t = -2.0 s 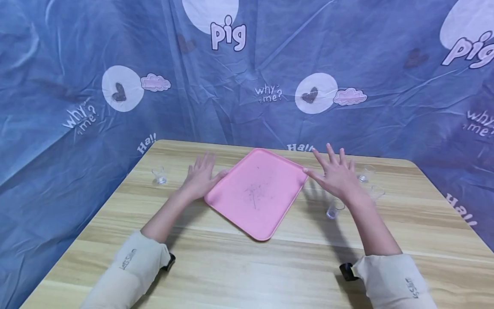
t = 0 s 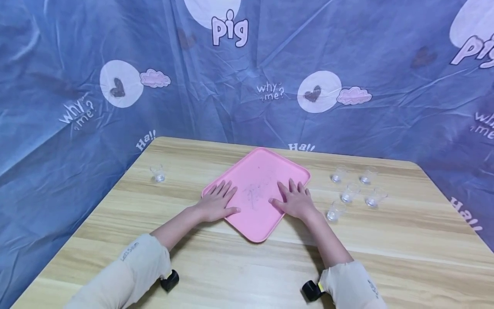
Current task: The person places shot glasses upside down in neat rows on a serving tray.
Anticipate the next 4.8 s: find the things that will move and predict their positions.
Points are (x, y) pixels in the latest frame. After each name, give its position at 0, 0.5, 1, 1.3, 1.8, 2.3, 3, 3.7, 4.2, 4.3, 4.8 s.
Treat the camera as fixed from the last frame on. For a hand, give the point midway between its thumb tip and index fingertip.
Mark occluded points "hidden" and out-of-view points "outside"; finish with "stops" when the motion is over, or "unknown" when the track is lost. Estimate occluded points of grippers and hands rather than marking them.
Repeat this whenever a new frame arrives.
pink serving tray: (256, 193) (254, 194) (250, 194) (249, 193) (245, 186) (243, 185) stops
left hand: (242, 198) (230, 192) (243, 215) (239, 213) (222, 200) (212, 175) (212, 176) (197, 172) (194, 173) (193, 169) (149, 152)
right hand: (281, 192) (275, 204) (288, 187) (288, 189) (285, 204) (288, 189) (282, 196) (296, 186) stops

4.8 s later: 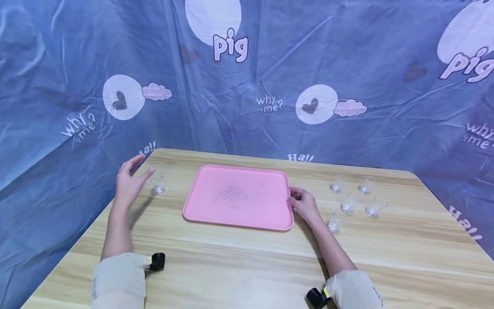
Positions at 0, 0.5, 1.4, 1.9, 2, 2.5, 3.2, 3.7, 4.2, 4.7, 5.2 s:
clear shot glass: (157, 185) (157, 185) (158, 185) (158, 186) (158, 185) (159, 186) (159, 186) (162, 182) (169, 177) (182, 173) (196, 173)
left hand: (150, 162) (152, 180) (159, 190) (160, 192) (160, 192) (162, 191) (162, 190) (165, 187) (174, 179) (187, 174) (196, 173)

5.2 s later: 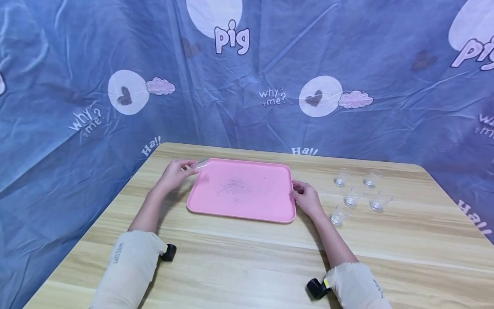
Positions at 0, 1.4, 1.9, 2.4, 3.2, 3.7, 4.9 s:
left hand: (199, 167) (210, 168) (208, 168) (208, 167) (200, 178) stops
right hand: (299, 188) (299, 188) (298, 187) (298, 187) (298, 187) (299, 177) (344, 214)

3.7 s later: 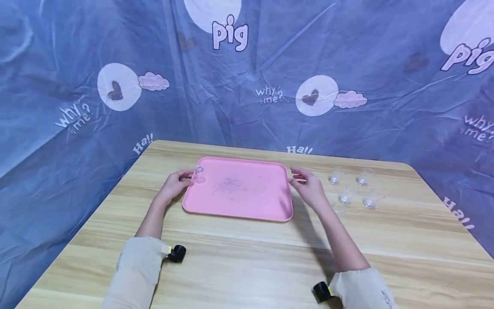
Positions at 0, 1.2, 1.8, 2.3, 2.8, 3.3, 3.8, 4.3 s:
clear shot glass: (337, 211) (334, 214) (335, 215) (334, 215) (333, 212) (325, 199) (304, 188) (280, 179)
right hand: (296, 176) (341, 212) (338, 217) (338, 218) (337, 217) (329, 203) (306, 192) (283, 184)

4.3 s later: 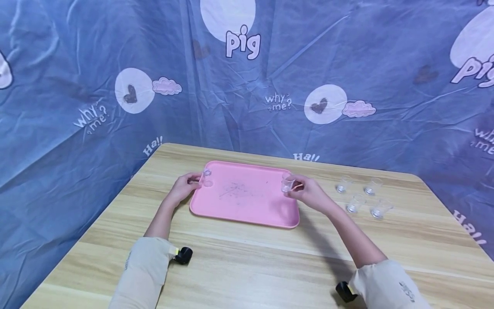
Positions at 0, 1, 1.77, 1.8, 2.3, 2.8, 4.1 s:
clear shot glass: (288, 185) (250, 175) (233, 171) (233, 171) (227, 177) (224, 178) (219, 177)
right hand: (291, 189) (253, 181) (238, 175) (238, 174) (237, 176) (235, 175) (219, 173)

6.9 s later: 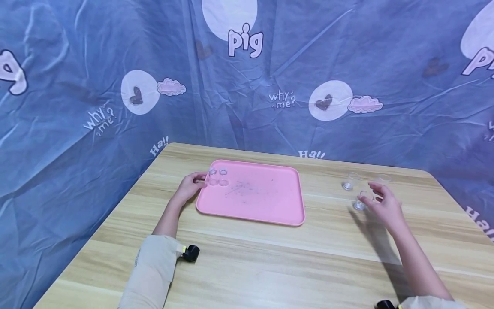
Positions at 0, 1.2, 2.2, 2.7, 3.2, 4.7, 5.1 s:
clear shot glass: (361, 202) (361, 203) (361, 204) (360, 203) (355, 199) (317, 181) (301, 177)
right hand: (374, 190) (368, 207) (368, 209) (366, 208) (361, 204) (320, 184) (306, 182)

